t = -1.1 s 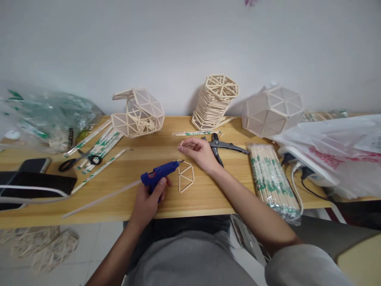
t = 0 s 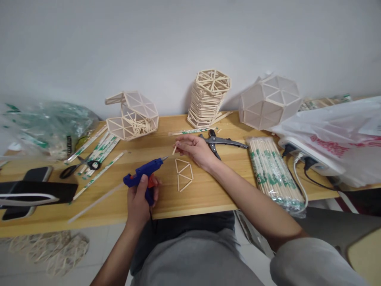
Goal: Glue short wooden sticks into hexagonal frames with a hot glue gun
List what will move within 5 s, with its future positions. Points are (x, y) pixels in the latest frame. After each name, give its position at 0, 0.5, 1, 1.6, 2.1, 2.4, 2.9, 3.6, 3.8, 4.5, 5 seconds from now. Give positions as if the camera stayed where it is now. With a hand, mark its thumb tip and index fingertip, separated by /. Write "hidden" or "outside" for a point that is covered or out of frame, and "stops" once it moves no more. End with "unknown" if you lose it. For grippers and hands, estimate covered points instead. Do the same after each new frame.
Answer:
blue hot glue gun: (145, 171) (146, 171) (146, 171) (146, 171) (139, 166) (135, 163) stops
short wooden stick: (174, 149) (173, 150) (173, 150) (174, 150) (174, 153) (172, 159) (167, 164) (168, 175) (169, 177) (172, 178) (172, 178)
left hand: (147, 173)/(155, 182) (149, 173)/(155, 184) (150, 173)/(155, 185) (150, 172)/(155, 185) (150, 167)/(149, 175) (141, 166)/(133, 177) (155, 166)/(158, 159) (160, 175)/(164, 175) (166, 177)/(166, 177) (169, 179)/(172, 177) (169, 179)/(172, 177)
right hand: (175, 144)/(175, 140) (174, 146)/(175, 143) (174, 146)/(176, 143) (173, 146)/(176, 144) (171, 150)/(174, 144) (167, 157)/(171, 152) (167, 166)/(168, 151) (175, 153)/(173, 150) (177, 153)/(174, 152) (176, 154)/(174, 155) (177, 155)/(174, 156)

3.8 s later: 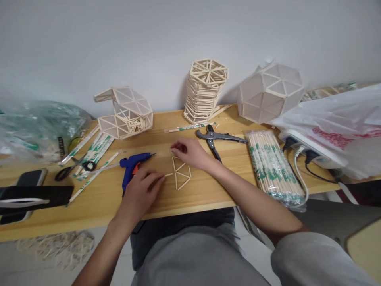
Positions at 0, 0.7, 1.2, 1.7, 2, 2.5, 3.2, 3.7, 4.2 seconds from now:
left hand: (163, 176)/(164, 176) (166, 178)/(169, 176) stops

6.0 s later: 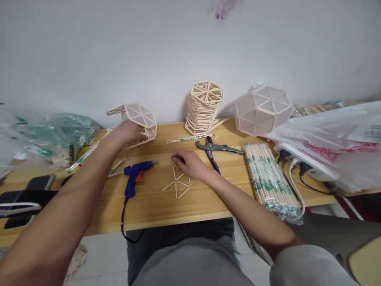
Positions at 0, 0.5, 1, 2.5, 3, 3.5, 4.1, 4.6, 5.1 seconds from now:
bunch of short wooden sticks: hidden (140, 131) (130, 126) (174, 155) (171, 151) stops
short wooden stick: hidden hidden hidden hidden (177, 149) (175, 151) (176, 150) (170, 158) (170, 159)
left hand: (146, 136)/(146, 130) (142, 135)/(141, 131) (133, 129)/(130, 129) (175, 151)/(177, 150) (141, 164)/(145, 161) (140, 176)/(131, 183) (140, 175)/(136, 175) (137, 168)/(143, 172) (139, 168)/(145, 173)
right hand: (175, 159)/(172, 161) (174, 160)/(171, 162) (174, 160)/(171, 162) (181, 151)/(176, 150) (178, 148)/(173, 146) (173, 153)/(175, 152) (175, 152)/(171, 152) (170, 158)/(171, 159) (169, 161)/(169, 160)

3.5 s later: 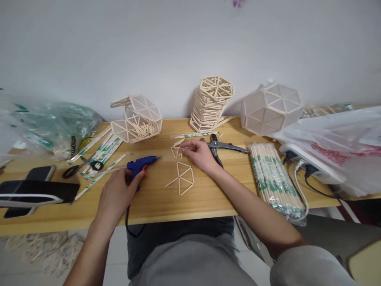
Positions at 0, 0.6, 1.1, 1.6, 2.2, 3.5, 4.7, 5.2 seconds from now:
short wooden stick: (179, 147) (180, 146) (175, 154) (174, 155) (174, 155) (172, 153) (172, 155) (171, 164)
left hand: (144, 171)/(134, 177) (145, 169)/(140, 169) (141, 162)/(147, 166) stops
right hand: (178, 149)/(179, 148) (180, 147)/(176, 147) (175, 154)/(175, 155) (173, 156)/(173, 156) (173, 157)/(173, 156) (172, 156)/(171, 157) (172, 158)/(171, 158) (170, 168)/(171, 164)

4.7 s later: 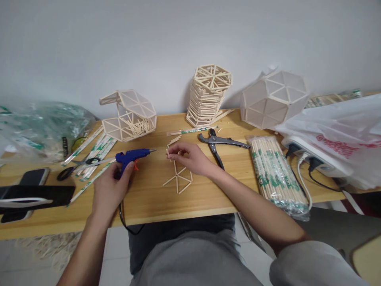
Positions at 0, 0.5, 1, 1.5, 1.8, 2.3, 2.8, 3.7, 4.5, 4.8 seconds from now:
short wooden stick: (168, 153) (166, 163) (163, 168) (169, 193) stops
left hand: (133, 163)/(128, 172) (141, 167)/(138, 167) (161, 175)/(158, 172) (161, 194)/(167, 194) (163, 193)/(168, 193) (165, 193)/(169, 193) (163, 192)/(171, 193) (163, 192)/(171, 193) (166, 191)/(169, 191) (164, 192)/(164, 188)
right hand: (168, 156)/(167, 156) (164, 167)/(167, 163) (166, 167)/(165, 166) (174, 148)/(175, 151) (174, 150)/(175, 152) (172, 179)/(167, 159) (170, 185)/(165, 161) (172, 185)/(166, 163) (173, 185)/(167, 164) (170, 184)/(167, 166)

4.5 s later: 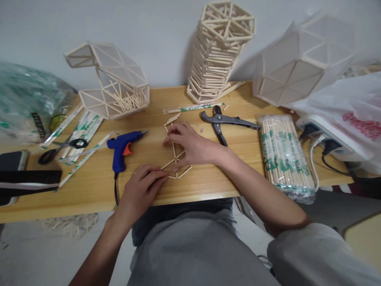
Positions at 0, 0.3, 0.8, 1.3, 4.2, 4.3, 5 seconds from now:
blue hot glue gun: (121, 144) (121, 144) (121, 144) (121, 144) (124, 172) (121, 169) (123, 164)
left hand: (164, 176)/(168, 175) (162, 177)/(162, 172) (152, 177)/(152, 175) (124, 160)/(112, 162) (134, 173)/(128, 188) (130, 170)/(129, 181) (166, 196)/(170, 182)
right hand: (171, 169)/(164, 147) (168, 168)/(164, 149) (164, 167)/(164, 162) (163, 173)/(165, 164) (163, 168)/(165, 167) stops

